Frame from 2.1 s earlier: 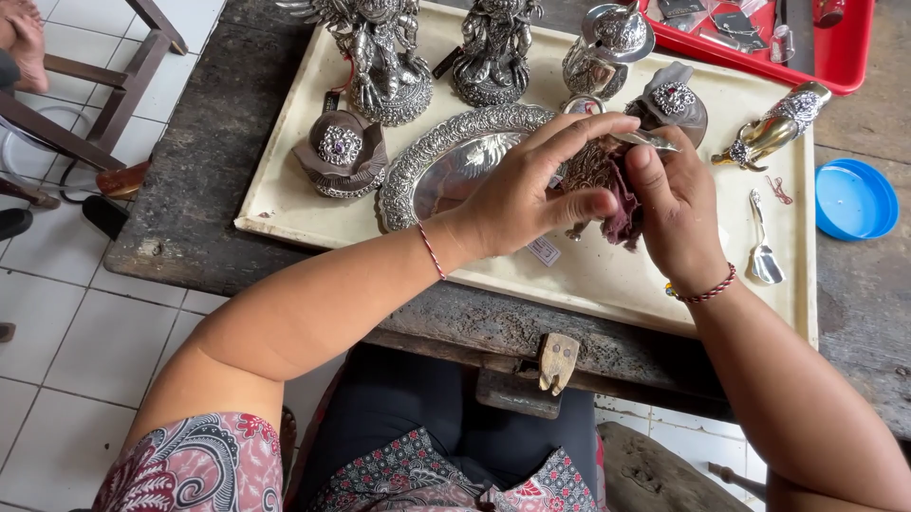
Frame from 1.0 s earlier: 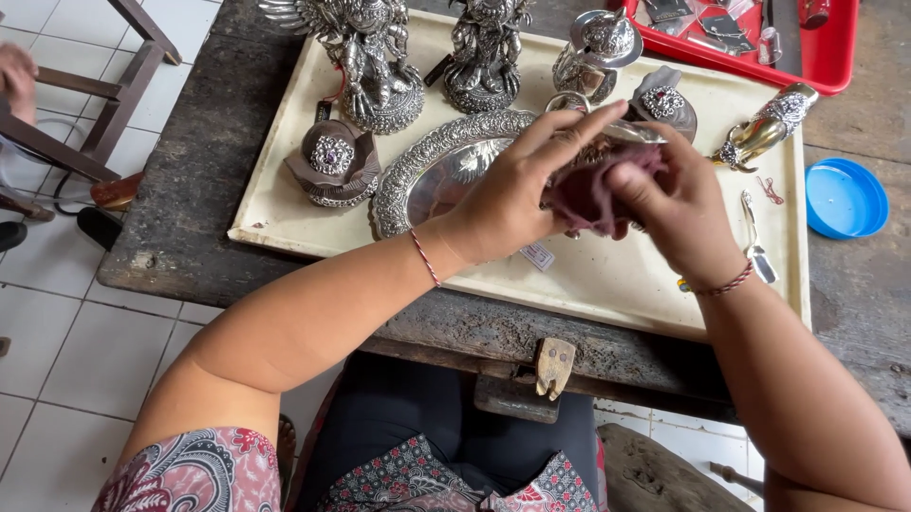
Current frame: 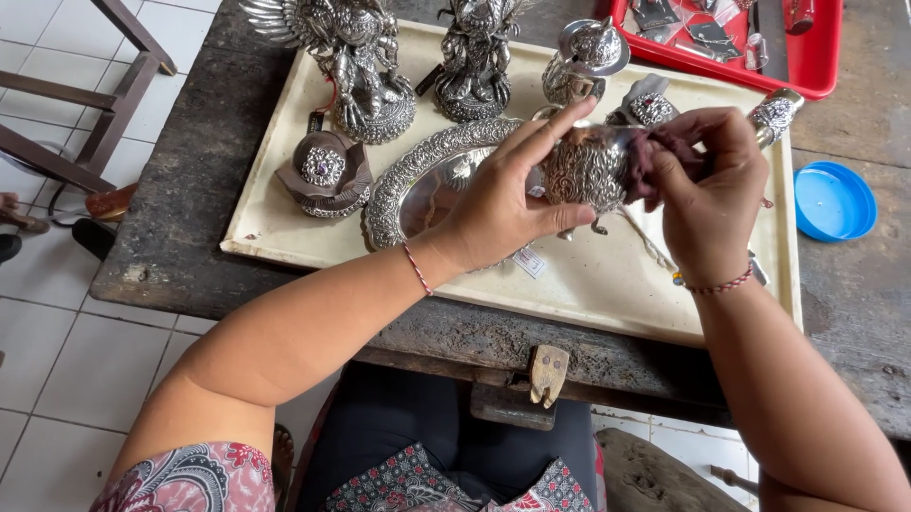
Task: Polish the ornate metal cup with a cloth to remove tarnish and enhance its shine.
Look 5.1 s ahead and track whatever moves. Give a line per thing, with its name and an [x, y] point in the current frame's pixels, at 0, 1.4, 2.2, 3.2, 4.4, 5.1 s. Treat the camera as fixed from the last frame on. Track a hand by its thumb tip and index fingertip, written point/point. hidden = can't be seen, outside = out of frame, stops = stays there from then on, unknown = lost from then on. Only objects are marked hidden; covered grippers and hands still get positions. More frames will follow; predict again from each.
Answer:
ornate silver footed cup: [587, 168] [582, 159] [581, 165] [582, 157] [588, 154] [589, 147]
maroon polishing cloth: [660, 162] [616, 187] [610, 188] [621, 189] [615, 190] [615, 193]
left hand: [594, 216]/[585, 105] [587, 210]/[583, 95] [580, 210]/[586, 106] [586, 210]/[573, 80] [587, 200]/[582, 88] [578, 174]/[583, 102]
right hand: [650, 145]/[672, 138] [618, 182]/[597, 179] [607, 191]/[588, 145] [628, 179]/[602, 138] [619, 187]/[621, 154] [617, 196]/[616, 157]

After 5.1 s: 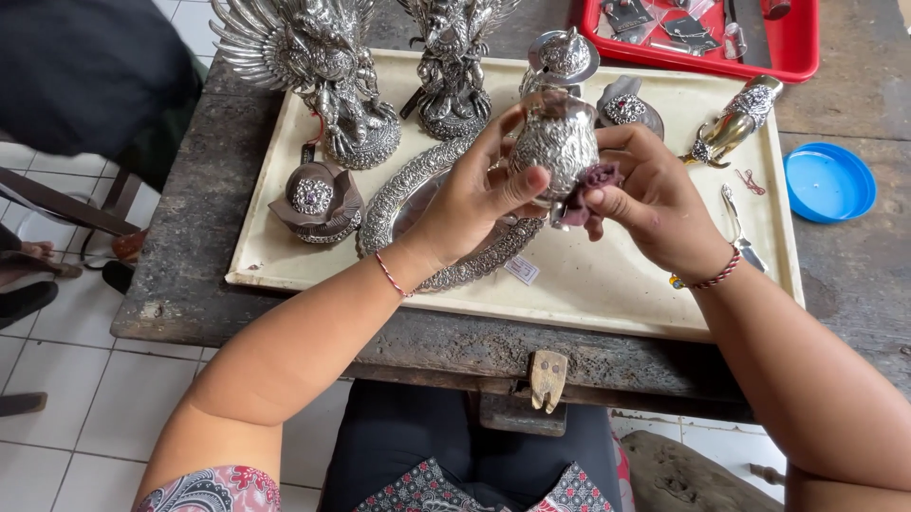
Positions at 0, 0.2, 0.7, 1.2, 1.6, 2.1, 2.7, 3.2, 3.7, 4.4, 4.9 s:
ornate silver footed cup: [554, 149] [559, 151] [556, 157] [556, 147] [553, 148] [546, 155] [551, 176] [549, 170] [552, 167] [551, 165] [548, 155]
maroon polishing cloth: [587, 192] [581, 198] [582, 190] [586, 188] [591, 182] [586, 189] [577, 199] [576, 203] [595, 188] [570, 209] [581, 194]
left hand: [538, 177]/[546, 107] [550, 197]/[558, 134] [560, 191]/[550, 132] [553, 177]/[546, 127] [554, 170]/[558, 128] [561, 192]/[547, 115] [572, 225]/[550, 117] [573, 216]/[545, 102] [562, 205]/[539, 98] [566, 196]/[544, 92] [567, 198]/[545, 93]
right hand: [587, 194]/[585, 157] [578, 199]/[592, 159] [585, 181]/[589, 145] [584, 179]/[583, 139] [588, 173]/[585, 136] [583, 178]/[585, 137] [580, 174]/[564, 169] [573, 185]/[560, 165] [596, 164]/[576, 169] [562, 212]/[564, 150] [569, 188]/[557, 141]

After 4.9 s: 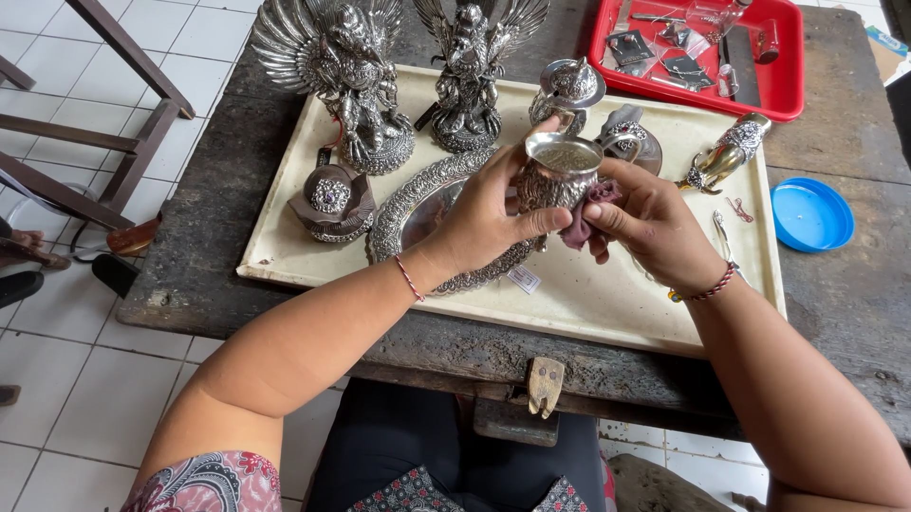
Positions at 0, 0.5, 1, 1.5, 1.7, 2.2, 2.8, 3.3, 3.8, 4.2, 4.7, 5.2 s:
maroon polishing cloth: [587, 215] [590, 209] [589, 211] [583, 217] [592, 209] [587, 212] [595, 209] [584, 216] [599, 208] [605, 200] [601, 202] [590, 209]
left hand: [576, 217]/[558, 119] [573, 210]/[552, 147] [577, 214]/[557, 153] [575, 209]/[556, 158] [576, 205]/[556, 147] [577, 207]/[555, 152] [568, 197]/[551, 158] [573, 225]/[558, 162] [578, 244]/[566, 171] [579, 235]/[556, 159] [585, 229]/[559, 153] [574, 244]/[553, 161]
right hand: [576, 209]/[565, 164] [573, 209]/[570, 158] [582, 197]/[572, 158] [577, 206]/[574, 154] [592, 191]/[582, 152] [584, 195]/[572, 153] [586, 196]/[584, 155] [584, 199]/[586, 181] [600, 189]/[602, 200] [603, 179]/[599, 203] [598, 178]/[593, 201] [581, 203]/[589, 209]

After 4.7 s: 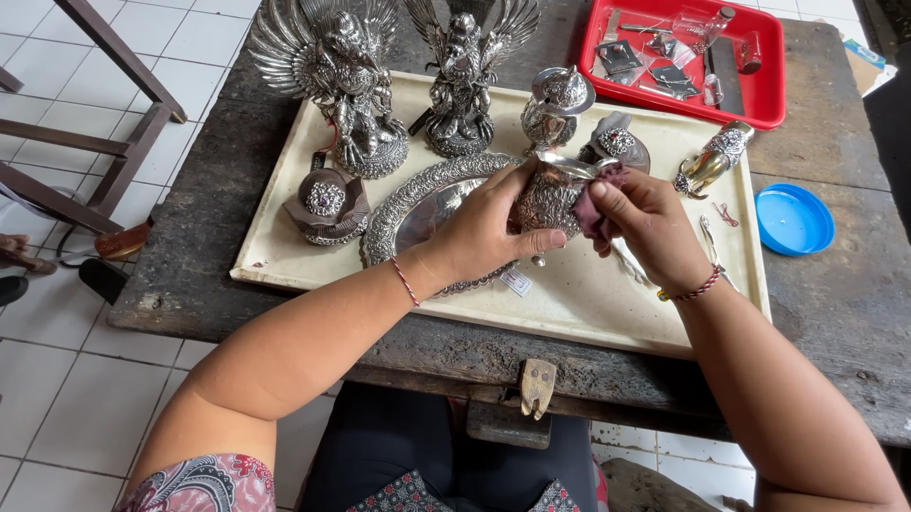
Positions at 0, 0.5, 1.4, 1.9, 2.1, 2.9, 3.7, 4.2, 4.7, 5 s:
maroon polishing cloth: [594, 206] [583, 213] [581, 217] [573, 232] [583, 219] [574, 228] [584, 221] [593, 216] [584, 231] [579, 230]
left hand: [579, 232]/[552, 159] [568, 247]/[547, 167] [560, 213]/[551, 131] [564, 218]/[553, 126] [564, 226]/[557, 126] [531, 189]/[536, 136] [561, 219]/[559, 144] [558, 223]/[561, 153] [552, 209]/[551, 134] [565, 228]/[565, 139]
right hand: [591, 183]/[586, 206] [574, 208]/[581, 213] [575, 211]/[577, 192] [545, 237]/[564, 176] [584, 207]/[571, 180] [553, 228]/[556, 168] [593, 201]/[578, 185] [601, 192]/[577, 176] [574, 224]/[568, 164] [582, 210]/[573, 165]

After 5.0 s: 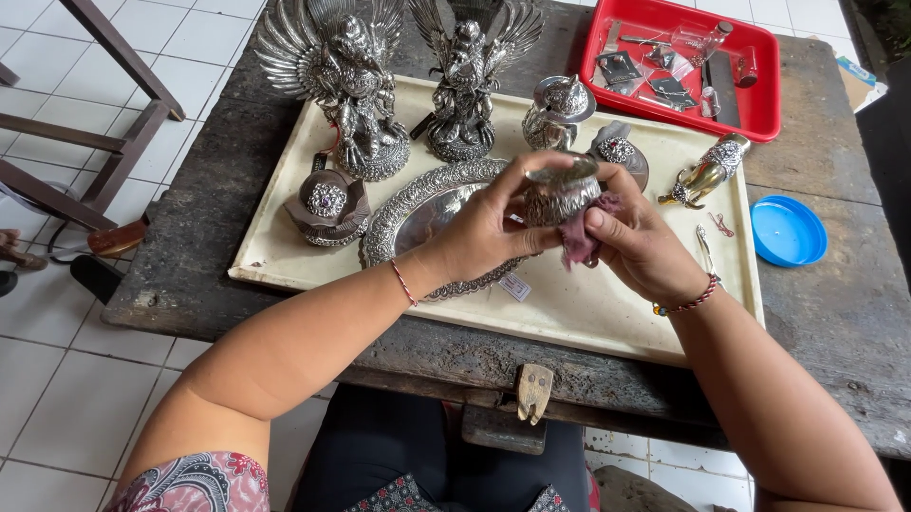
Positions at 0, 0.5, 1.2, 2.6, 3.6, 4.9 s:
ornate silver footed cup: [559, 195] [560, 185] [568, 202] [543, 187] [559, 204] [544, 180]
left hand: [568, 232]/[570, 145] [562, 231]/[551, 123] [571, 254]/[568, 164] [549, 222]/[547, 154] [558, 244]/[568, 160] [554, 224]/[540, 151]
right hand: [584, 215]/[576, 171] [596, 209]/[584, 172] [587, 227]/[582, 174] [587, 215]/[594, 197] [604, 224]/[586, 158] [584, 213]/[567, 186]

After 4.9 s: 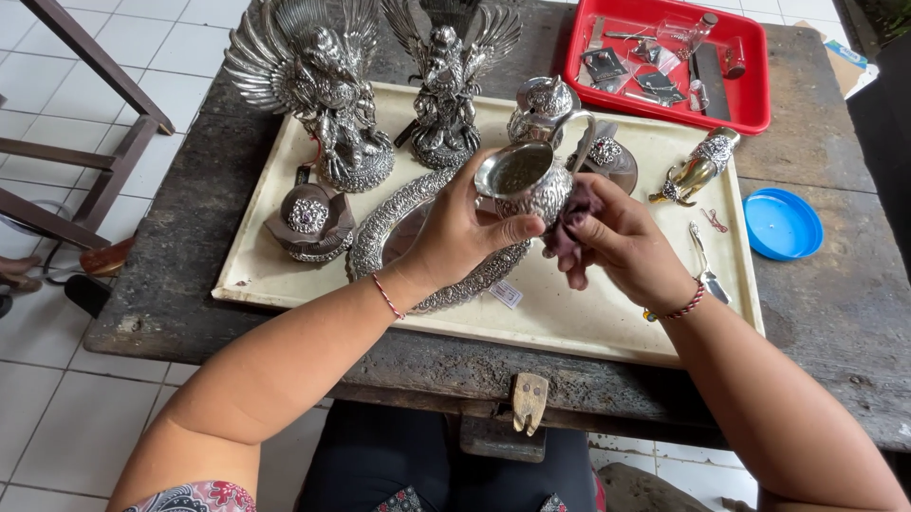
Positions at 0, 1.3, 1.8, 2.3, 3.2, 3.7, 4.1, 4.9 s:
ornate silver footed cup: [530, 185] [539, 210] [535, 227] [531, 226] [556, 206] [545, 218] [562, 219] [537, 223]
maroon polishing cloth: [568, 228] [586, 211] [573, 228] [554, 241] [597, 194] [587, 209] [614, 209] [623, 182]
left hand: [541, 231]/[524, 156] [522, 189]/[531, 145] [523, 208]/[535, 181] [523, 200]/[525, 207] [536, 221]/[549, 194] [509, 204]/[544, 160] [525, 244]/[540, 146] [557, 275]/[551, 178]
right hand: [571, 216]/[554, 190] [573, 222]/[584, 187] [563, 241]/[563, 192] [537, 274]/[552, 183] [602, 201]/[573, 170] [584, 200]/[558, 175] [601, 189]/[595, 184] [631, 168]/[641, 165]

